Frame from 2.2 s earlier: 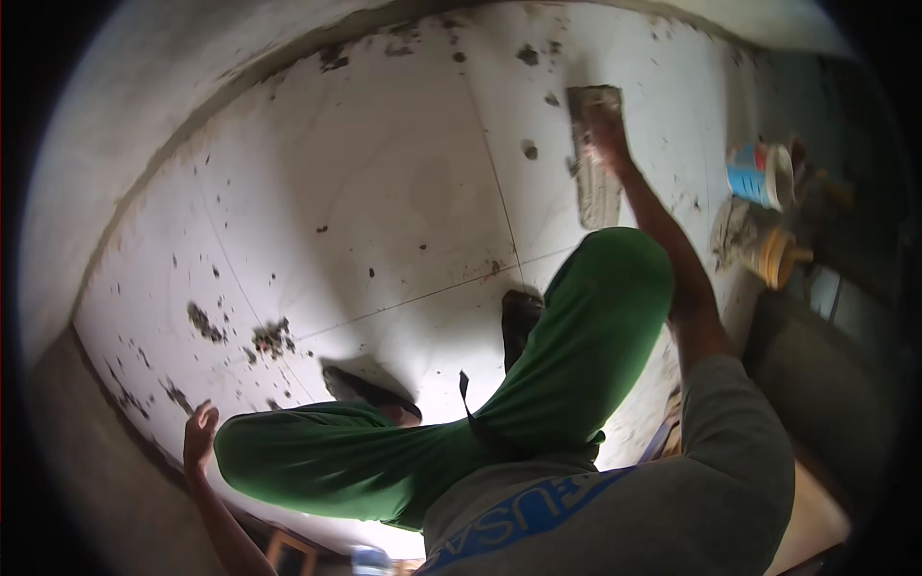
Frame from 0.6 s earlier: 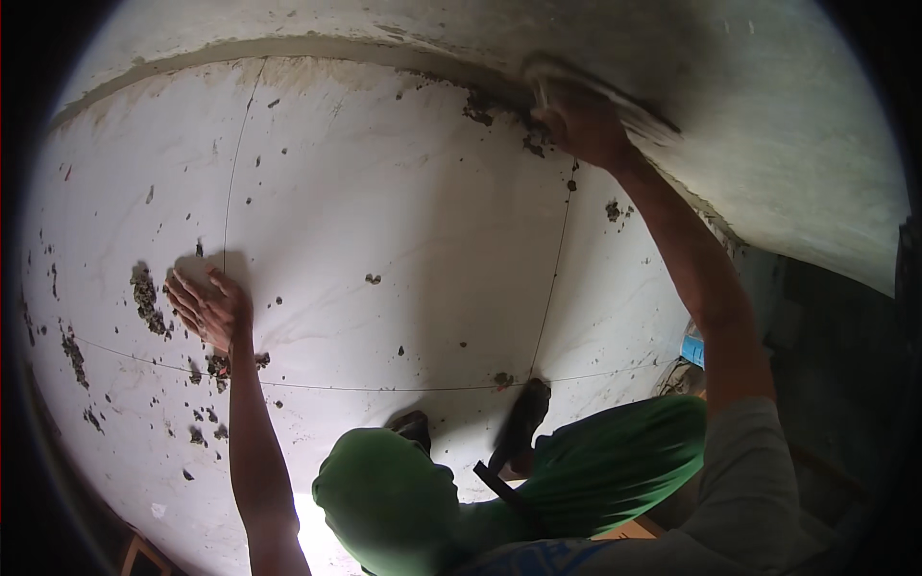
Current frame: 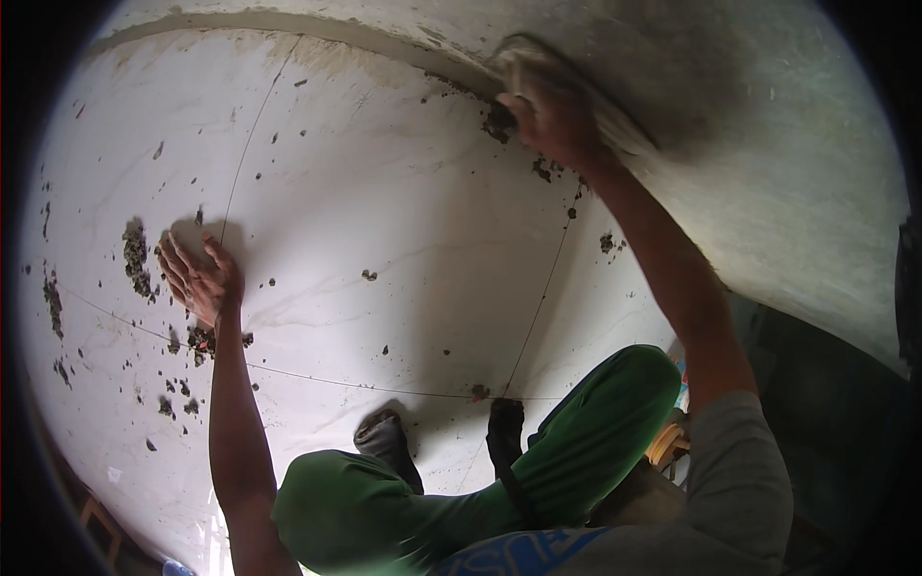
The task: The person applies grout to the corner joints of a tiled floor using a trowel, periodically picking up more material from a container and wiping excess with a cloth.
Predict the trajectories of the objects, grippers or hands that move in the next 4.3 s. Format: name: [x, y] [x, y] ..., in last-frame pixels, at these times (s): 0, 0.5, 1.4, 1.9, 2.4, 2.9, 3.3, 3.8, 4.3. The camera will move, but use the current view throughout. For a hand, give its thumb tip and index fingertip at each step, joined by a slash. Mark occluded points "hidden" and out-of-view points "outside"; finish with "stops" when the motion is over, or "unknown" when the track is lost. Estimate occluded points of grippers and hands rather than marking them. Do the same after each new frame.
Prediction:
rectangular plastering trowel: [573, 95] [578, 123] [535, 90] [604, 157] [484, 78] [641, 146] [608, 143] [621, 162] [641, 171]
right hand: [512, 103]/[524, 93] [506, 117]/[525, 112] [459, 97]/[480, 90] [555, 160]/[557, 127] [407, 86]/[424, 72] [595, 148]/[603, 130] [567, 163]/[575, 150] [568, 164]/[581, 161] [589, 160]/[593, 145]

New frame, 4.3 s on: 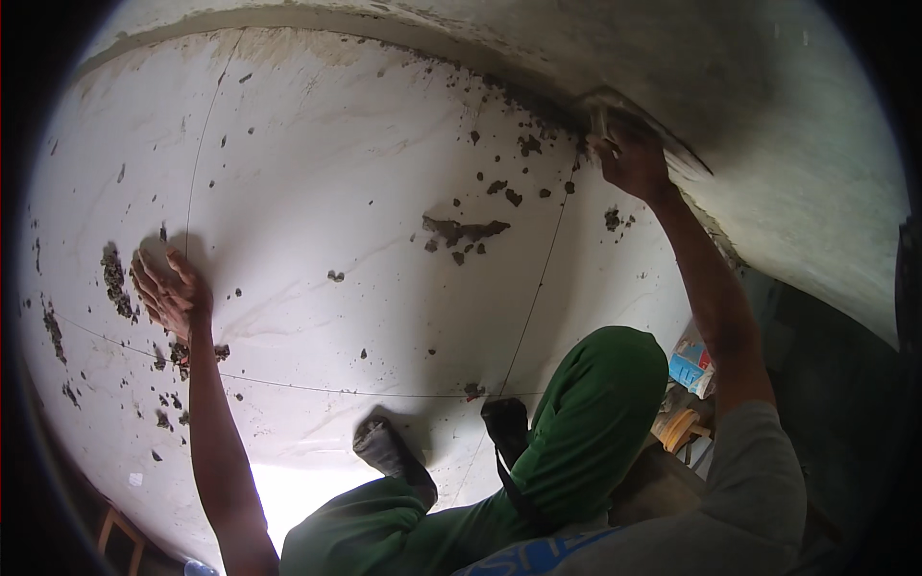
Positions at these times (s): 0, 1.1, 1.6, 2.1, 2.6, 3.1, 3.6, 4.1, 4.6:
rectangular plastering trowel: [645, 132] [629, 135] [646, 209] [580, 262] [614, 297] [613, 299] [606, 309] [670, 151] [648, 133]
left hand: [170, 249]/[138, 248] [164, 252]/[133, 253] [149, 238]/[133, 239] [523, 154]/[518, 140] [541, 126]/[531, 121] [548, 138]/[534, 127] [543, 136]/[531, 125] [304, 420]/[302, 422] [272, 440]/[273, 469]
right hand: [582, 123]/[585, 104] [574, 143]/[584, 133] [615, 191]/[620, 177] [535, 301]/[542, 288] [582, 302]/[585, 295] [581, 302]/[584, 297] [576, 309]/[582, 310] [629, 156]/[633, 149] [597, 137]/[605, 123]

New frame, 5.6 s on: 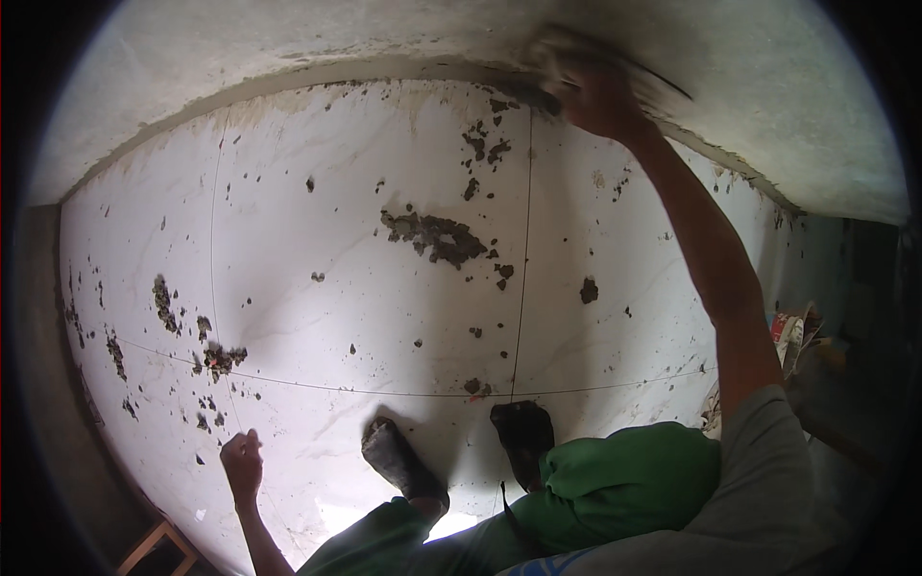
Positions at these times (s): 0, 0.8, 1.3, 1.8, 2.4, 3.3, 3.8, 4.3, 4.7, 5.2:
rectangular plastering trowel: [609, 72] [574, 84] [643, 132] [551, 124] [572, 168] [580, 120] [535, 81] [586, 89] [674, 139] [533, 75]
left hand: [250, 432]/[256, 447] [266, 391]/[269, 407] [273, 389]/[275, 407] [281, 393]/[283, 411] [279, 397]/[281, 416] [263, 397]/[278, 421] [268, 330]/[274, 338] [229, 361]/[237, 365] [225, 408]/[233, 414] [250, 368]/[258, 371]
right hand: [551, 91]/[556, 78] [508, 107]/[513, 93] [591, 142]/[595, 132] [493, 143]/[504, 131] [501, 164]/[509, 149] [513, 129]/[519, 117] [464, 106]/[473, 93] [518, 106]/[518, 79] [638, 129]/[632, 104] [467, 94]/[470, 74]

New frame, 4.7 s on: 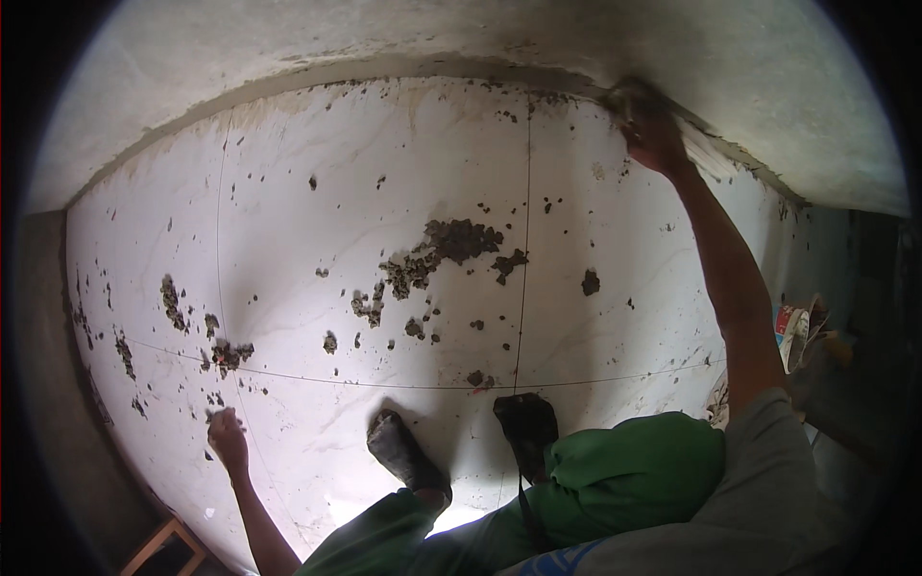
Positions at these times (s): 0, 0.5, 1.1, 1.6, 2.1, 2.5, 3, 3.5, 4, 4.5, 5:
rectangular plastering trowel: [663, 127] [519, 70] [444, 85] [384, 68] [398, 26] [482, 33] [512, 57] [400, 61] [384, 84] [327, 94] [278, 186]
left hand: [228, 410]/[236, 416] [252, 369]/[260, 372] [244, 359]/[222, 367] [247, 363]/[223, 368] [240, 359]/[222, 370] [236, 357]/[222, 367] [236, 353]/[223, 362] [238, 355]/[223, 367] [238, 351]/[222, 363] [240, 352]/[223, 364] [241, 359]/[224, 371]
right hand: [627, 118]/[619, 94] [454, 91]/[457, 72] [378, 113]/[390, 91] [329, 109]/[341, 92] [353, 61]/[356, 38] [435, 69]/[426, 37] [469, 85]/[465, 60] [357, 99]/[375, 85] [343, 121]/[358, 111] [284, 136]/[293, 127] [252, 222]/[256, 211]

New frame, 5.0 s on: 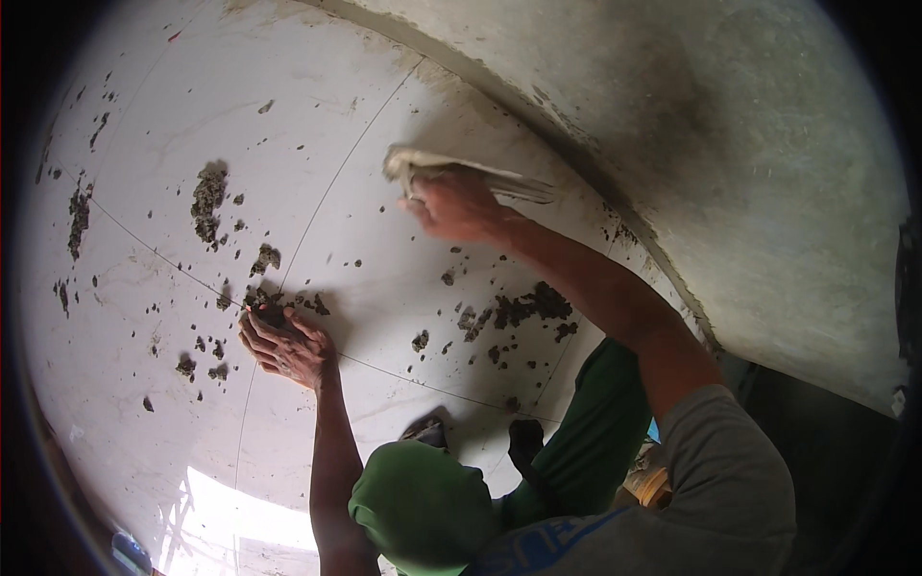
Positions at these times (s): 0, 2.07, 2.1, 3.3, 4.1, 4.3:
rectangular plastering trowel: [464, 173] [652, 216] [681, 237] [637, 199] [514, 84] [573, 132]
right hand: [410, 180]/[414, 171] [616, 207]/[619, 189] [646, 232]/[648, 213] [604, 197]/[612, 173] [451, 83]/[465, 82] [518, 125]/[529, 124]

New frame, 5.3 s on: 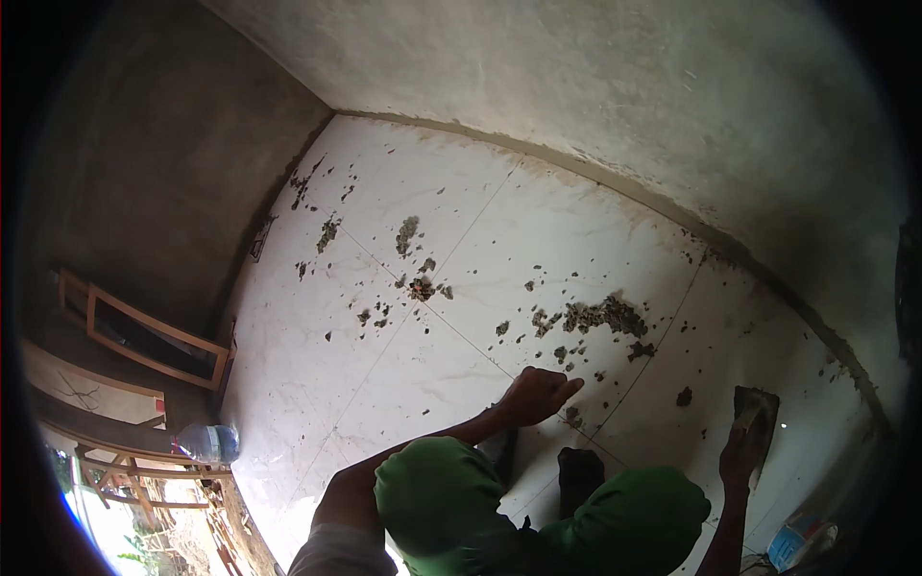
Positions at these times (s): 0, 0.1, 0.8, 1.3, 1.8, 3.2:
rectangular plastering trowel: [753, 429] [755, 410] [702, 414] [706, 490] [746, 528] [776, 485]
left hand: [576, 384]/[557, 396] [606, 392]/[583, 406] [597, 483]/[616, 483] [609, 484]/[598, 486] [697, 420]/[685, 421] [727, 476]/[693, 476]
right hand: [740, 424]/[759, 402] [744, 406]/[761, 383] [663, 412]/[678, 417] [681, 484]/[690, 485] [736, 526]/[756, 513] [810, 484]/[797, 473]

